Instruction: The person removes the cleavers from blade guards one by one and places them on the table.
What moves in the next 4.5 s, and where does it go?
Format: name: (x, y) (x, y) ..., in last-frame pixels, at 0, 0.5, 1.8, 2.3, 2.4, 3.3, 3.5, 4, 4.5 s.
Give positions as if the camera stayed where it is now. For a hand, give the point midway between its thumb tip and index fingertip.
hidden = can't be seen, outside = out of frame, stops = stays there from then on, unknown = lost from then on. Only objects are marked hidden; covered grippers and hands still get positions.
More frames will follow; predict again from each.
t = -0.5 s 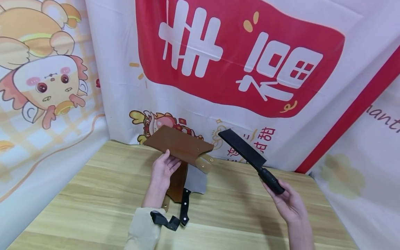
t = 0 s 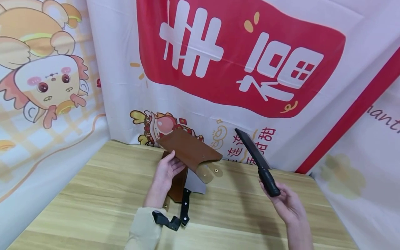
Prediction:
black-bladed cleaver: (256, 155) (251, 157) (258, 171) (256, 177) (256, 178) (255, 184) (255, 184) (253, 187) (250, 189)
brown leather blade guard: (190, 150) (194, 158) (212, 171) (217, 176) (217, 178) (221, 185) (222, 187) (225, 185) (225, 185)
left hand: (174, 152) (178, 151) (197, 163) (201, 171) (201, 172) (206, 174) (207, 174) (212, 180) (211, 184)
right hand: (268, 181) (265, 180) (253, 187) (251, 193) (250, 194) (252, 200) (252, 200) (252, 202) (248, 205)

